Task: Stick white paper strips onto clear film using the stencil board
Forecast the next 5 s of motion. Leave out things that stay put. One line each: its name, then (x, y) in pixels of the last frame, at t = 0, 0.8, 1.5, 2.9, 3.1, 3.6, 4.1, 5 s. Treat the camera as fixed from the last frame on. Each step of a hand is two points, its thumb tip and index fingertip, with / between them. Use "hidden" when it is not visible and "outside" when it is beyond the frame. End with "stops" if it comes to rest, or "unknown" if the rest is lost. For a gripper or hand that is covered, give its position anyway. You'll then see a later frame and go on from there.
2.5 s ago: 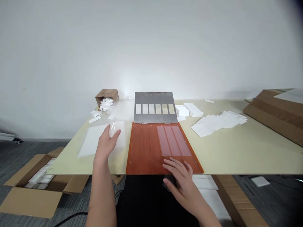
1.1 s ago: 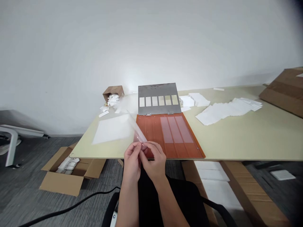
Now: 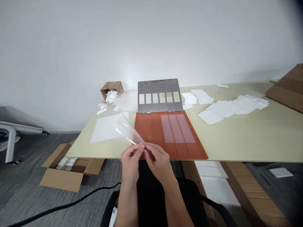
clear film sheet: (127, 130) (130, 129) (137, 127) (143, 133) (143, 133) (142, 132) (141, 133) (140, 132)
left hand: (144, 145)/(143, 145) (146, 148)/(146, 145) (146, 149)/(147, 147) (144, 153)/(142, 140) (147, 156)/(144, 140) (144, 151)/(141, 138) (143, 146)/(138, 139) (144, 145)/(138, 137)
right hand: (147, 151)/(142, 146) (149, 152)/(145, 149) (150, 152)/(147, 155) (154, 147)/(150, 151) (154, 148)/(150, 151) (154, 148)/(151, 150) (153, 148)/(150, 150) (160, 145)/(156, 145)

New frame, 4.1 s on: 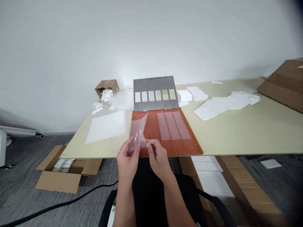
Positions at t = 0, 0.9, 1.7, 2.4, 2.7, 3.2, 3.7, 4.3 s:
clear film strip: hidden (147, 130) (153, 129) (156, 130) (156, 129) (155, 127) stops
left hand: (140, 144)/(134, 138) (140, 143)/(134, 136) (144, 140)/(137, 133) (145, 137)/(138, 131) (144, 138)/(137, 132) (141, 139)/(132, 132) (136, 139)/(132, 133) (140, 143)/(136, 139)
right hand: (149, 145)/(146, 148) (156, 143)/(152, 143) (162, 144)/(161, 145) (163, 145)/(162, 146) (161, 144)/(159, 142) (155, 144)/(156, 139) (153, 143)/(156, 137) (141, 149)/(142, 144)

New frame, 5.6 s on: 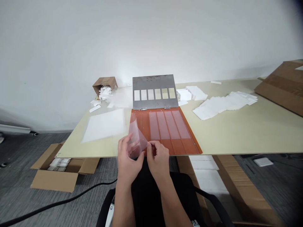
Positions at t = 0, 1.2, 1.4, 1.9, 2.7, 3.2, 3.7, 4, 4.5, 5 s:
clear film sheet: (135, 134) (133, 131) (133, 130) (134, 129) (133, 129) (133, 129) (130, 129) (127, 130) (122, 128) (120, 127)
left hand: (144, 151)/(133, 134) (139, 143)/(123, 129) (139, 142)/(124, 128) (141, 140)/(125, 127) (139, 140)/(122, 128) (139, 139)/(122, 128) (139, 140)/(120, 128) (137, 140)/(118, 128) (130, 138)/(121, 132) (126, 139)/(115, 133)
right hand: (149, 144)/(147, 147) (152, 143)/(150, 148) (152, 143)/(150, 147) (152, 143)/(150, 147) (153, 144)/(151, 147) (153, 143)/(152, 148) (152, 145)/(151, 142) (148, 145)/(146, 142) (145, 145)/(147, 140) (144, 145)/(147, 138)

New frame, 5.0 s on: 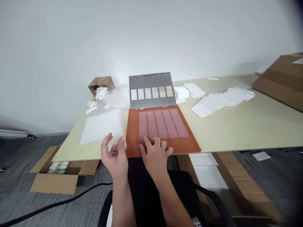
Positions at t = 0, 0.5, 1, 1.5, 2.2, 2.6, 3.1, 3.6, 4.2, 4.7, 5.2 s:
clear film strip: hidden hidden hidden hidden hidden hidden hidden (125, 135) (126, 133) (130, 130) (132, 128)
left hand: (123, 140)/(111, 135) (116, 141)/(98, 138) (120, 143)/(110, 140) (121, 144)/(113, 141) (121, 145)/(114, 143) (120, 145)/(113, 140) (130, 151)/(103, 135) (128, 154)/(93, 136) (126, 146)/(89, 139) (126, 139)/(93, 135) (126, 136)/(97, 133)
right hand: (142, 145)/(145, 138) (142, 146)/(145, 137) (127, 151)/(129, 145) (127, 150)/(125, 148) (132, 148)/(126, 151) (129, 151)/(126, 153) (132, 148)/(132, 152) (134, 147)/(133, 152) (135, 147)/(134, 152) (137, 145)/(136, 150) (139, 145)/(137, 149)

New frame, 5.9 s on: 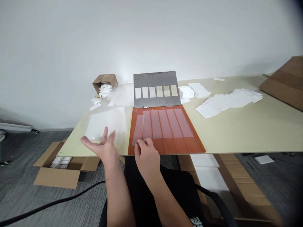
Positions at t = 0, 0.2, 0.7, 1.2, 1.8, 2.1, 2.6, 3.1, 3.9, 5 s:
clear film sheet: (110, 126) (106, 127) (105, 122) hidden hidden hidden hidden hidden hidden hidden
gray hinged stencil plate: (156, 89) (156, 89) (156, 89) (156, 89) (156, 89) (156, 89) (156, 89) (156, 89) (155, 92) (156, 108)
left hand: (113, 131)/(81, 133) (103, 132)/(76, 134) (111, 127)/(90, 121) (130, 138)/(135, 134) (130, 139)/(135, 135) (129, 138)/(135, 134) (130, 137)/(135, 133) (129, 137)/(132, 131) (138, 153)/(136, 129) (130, 138)/(113, 132)
right hand: (138, 145)/(137, 145) (137, 143)/(137, 143) (140, 141)/(136, 140) (142, 137)/(137, 133) (144, 137)/(138, 131) (149, 137)/(146, 132) (154, 136)/(152, 131) (164, 133)/(164, 130) (150, 74)/(153, 70) (165, 107)/(159, 101)

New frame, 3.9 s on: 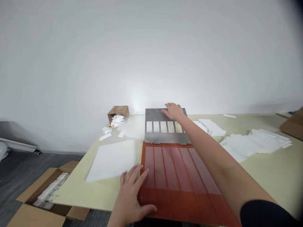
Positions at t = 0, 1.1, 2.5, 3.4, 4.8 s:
gray hinged stencil plate: (167, 126) (172, 150) (179, 177) stops
white paper strips: hidden hidden hidden (202, 129) (176, 141)
left hand: (149, 208)/(147, 170) (144, 190)/(128, 184) (154, 178)/(152, 163) (152, 142)/(153, 138) (170, 143)/(173, 138)
right hand: (163, 110)/(165, 106) (184, 153)/(177, 144) (182, 199)/(175, 197) (202, 131)/(198, 128) (178, 142)/(177, 137)

